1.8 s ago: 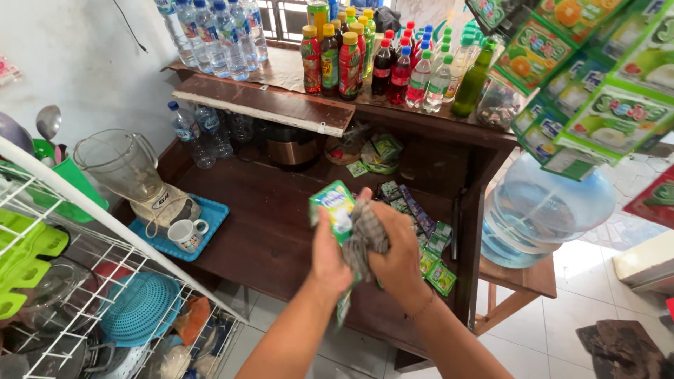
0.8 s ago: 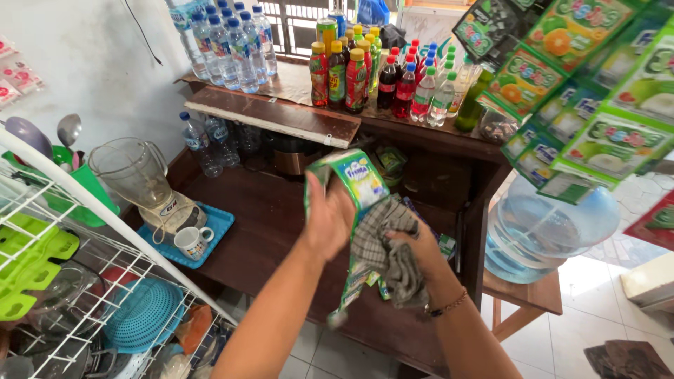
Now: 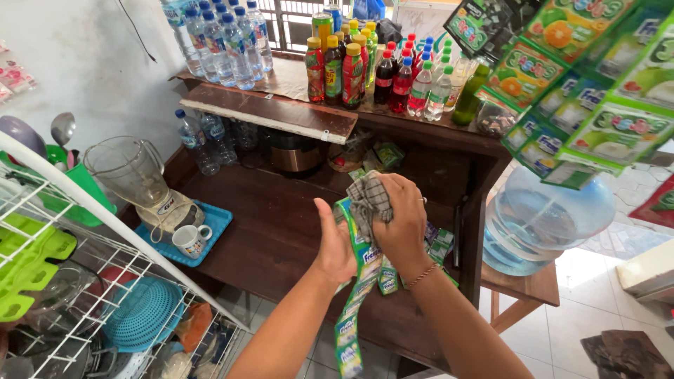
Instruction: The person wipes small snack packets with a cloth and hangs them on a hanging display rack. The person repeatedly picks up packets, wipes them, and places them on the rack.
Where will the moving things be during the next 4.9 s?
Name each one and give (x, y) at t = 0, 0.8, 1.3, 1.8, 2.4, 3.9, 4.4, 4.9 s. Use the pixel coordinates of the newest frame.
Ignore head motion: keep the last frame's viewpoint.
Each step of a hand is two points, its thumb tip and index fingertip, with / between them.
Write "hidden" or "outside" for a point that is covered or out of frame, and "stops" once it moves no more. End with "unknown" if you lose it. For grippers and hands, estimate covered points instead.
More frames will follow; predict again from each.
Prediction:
grey checked cloth: (369, 200) (379, 280) (364, 246) (371, 233) (397, 262) (366, 255) (369, 244) (392, 270)
green Frenta sachet strip: (361, 258) (348, 221) (357, 211) (351, 209) (362, 220) (353, 213) (349, 216) (345, 237)
left hand: (310, 196)/(373, 191) (289, 177)/(334, 162) (318, 202)/(378, 192) (309, 195)/(363, 181) (304, 183)/(363, 176) (340, 203)/(361, 190) (331, 201)/(357, 185) (335, 198)/(353, 196)
right hand: (372, 220)/(370, 186) (378, 265)/(374, 228) (377, 235)/(380, 204) (375, 245)/(380, 214) (387, 244)/(379, 230) (380, 257)/(376, 226) (374, 251)/(382, 223) (391, 254)/(401, 242)

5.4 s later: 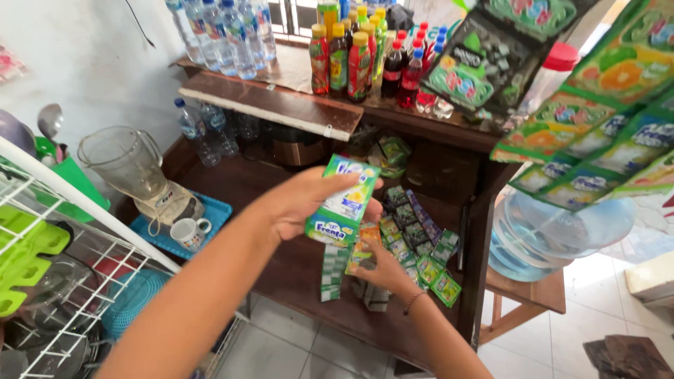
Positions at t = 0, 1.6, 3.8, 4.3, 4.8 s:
green Frenta sachet strip: (340, 216) outside outside hidden outside

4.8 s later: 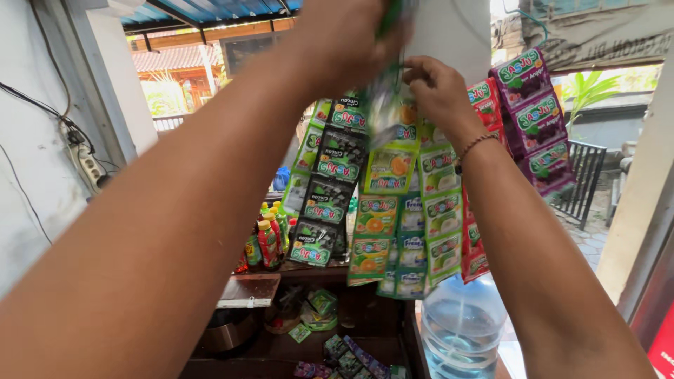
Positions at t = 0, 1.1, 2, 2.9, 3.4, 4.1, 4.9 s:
green Frenta sachet strip: (388, 84) (382, 204) (452, 163) (428, 182) (442, 186) (446, 176) hidden
wire hanger with hanging sachet strips: (416, 179) (416, 179) (406, 186) (405, 183) (403, 171) (403, 187) hidden
left hand: (407, 45)/(391, 27) (384, 289)/(392, 257) (399, 112)/(391, 86) (369, 108)/(359, 93) (392, 111)/(390, 76) (405, 203)/(414, 154) outside
right hand: (410, 86)/(405, 75) (389, 140)/(410, 121) (441, 79)/(444, 69) (420, 114)/(425, 105) (419, 124)/(420, 86) (436, 186)/(450, 138) outside

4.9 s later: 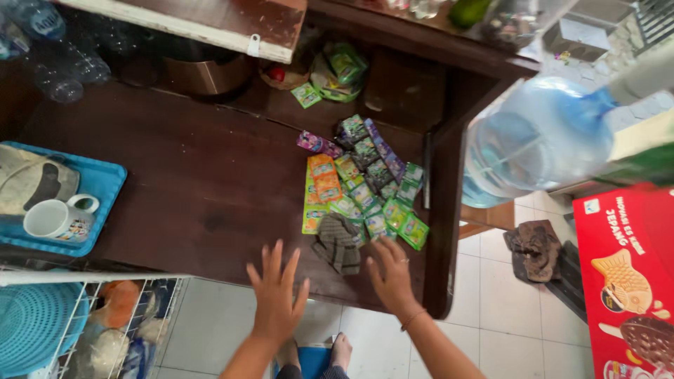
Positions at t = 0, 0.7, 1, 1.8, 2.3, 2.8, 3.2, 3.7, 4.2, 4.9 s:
grey checked cloth: (338, 243) (338, 243) (338, 243) (336, 236) (366, 222) (320, 332) (364, 347) (286, 378) outside outside
green Frenta sachet strip: (392, 211) (377, 222) (390, 191) (223, 232) (212, 236) (275, 284) (260, 300) outside outside (274, 350)
left hand: (309, 284)/(297, 252) (286, 313)/(276, 288) (297, 277)/(294, 257) (224, 228)/(222, 205) (198, 239)/(224, 214) (216, 269)/(268, 248) (197, 269)/(201, 220) outside/(298, 298) outside/(295, 306) outside/(244, 299)
right hand: (372, 261)/(376, 242) (373, 224)/(379, 221) (400, 191)/(400, 186) (334, 254)/(338, 229) (370, 225)/(370, 209) (331, 350)/(330, 325) (382, 360)/(375, 325) outside outside outside/(387, 378)

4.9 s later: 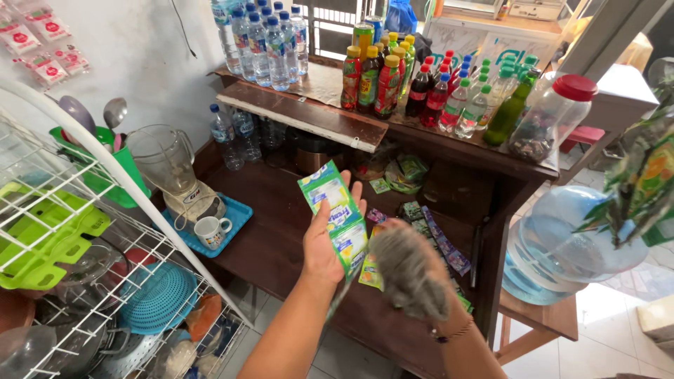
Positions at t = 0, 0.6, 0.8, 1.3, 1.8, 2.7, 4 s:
grey checked cloth: (409, 272) (344, 261) (353, 225) (367, 252) (404, 261) (347, 251) (399, 278)
green Frenta sachet strip: (339, 219) (343, 219) (365, 282) (336, 221) (352, 209) (337, 213) (362, 218)
left hand: (326, 199)/(337, 175) (311, 230)/(365, 218) (311, 242)/(364, 226) (338, 220)/(345, 198) (325, 185)/(357, 169) (317, 218)/(362, 205) (313, 179)/(360, 170)
right hand: (401, 253)/(386, 224) (373, 253)/(363, 224) (372, 242)/(363, 209) (387, 255)/(375, 226) (392, 237)/(385, 223) (374, 236)/(360, 211) (404, 259)/(383, 233)

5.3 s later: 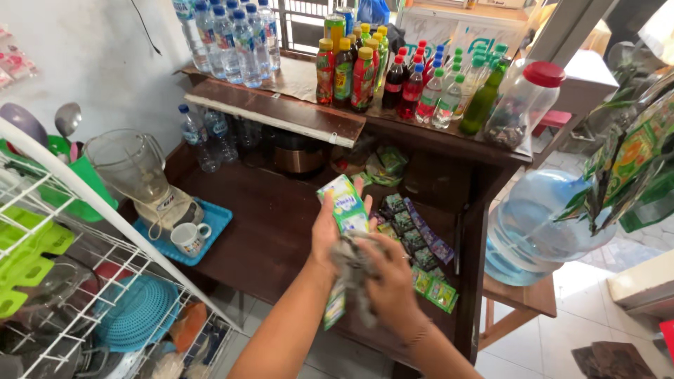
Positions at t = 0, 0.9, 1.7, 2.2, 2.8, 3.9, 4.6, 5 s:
grey checked cloth: (354, 270) (358, 235) (409, 273) (382, 274) (368, 259) hidden hidden hidden
green Frenta sachet strip: (347, 216) (355, 275) (342, 234) (352, 240) (354, 241) (501, 191) outside outside
wire hanger with hanging sachet strips: (627, 158) (627, 158) (627, 158) (627, 158) (627, 158) (627, 158) outside outside
left hand: (322, 198)/(351, 185) (318, 208)/(376, 209) (306, 196)/(348, 192) (330, 210)/(379, 219) (348, 228)/(377, 228) (516, 182)/(516, 141) outside outside
right hand: (379, 272)/(370, 239) (375, 242)/(367, 210) (384, 258)/(378, 237) (378, 254)/(373, 238) (383, 273)/(385, 253) (537, 214)/(535, 186) outside outside

